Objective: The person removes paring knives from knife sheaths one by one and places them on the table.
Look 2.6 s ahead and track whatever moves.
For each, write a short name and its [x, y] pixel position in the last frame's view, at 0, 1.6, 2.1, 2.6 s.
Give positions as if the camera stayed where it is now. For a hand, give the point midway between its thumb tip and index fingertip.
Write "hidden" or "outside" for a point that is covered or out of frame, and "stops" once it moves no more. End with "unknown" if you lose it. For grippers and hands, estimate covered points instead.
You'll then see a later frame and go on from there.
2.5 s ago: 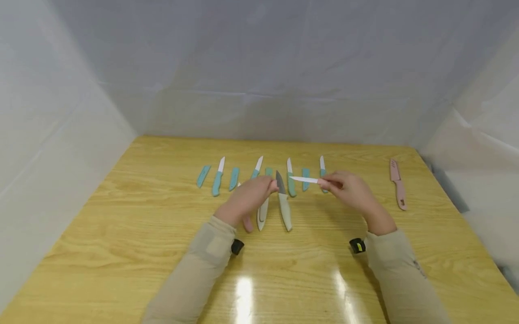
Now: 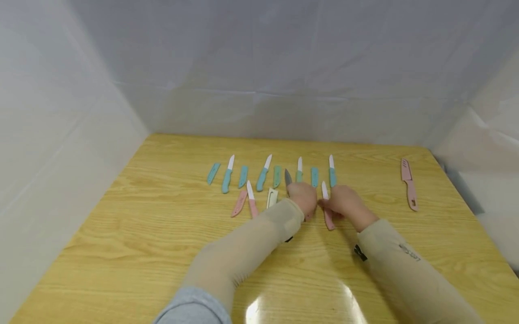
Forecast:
left hand: [297, 207] [298, 207] [298, 207] [304, 198]
right hand: [318, 206] [392, 192] unknown

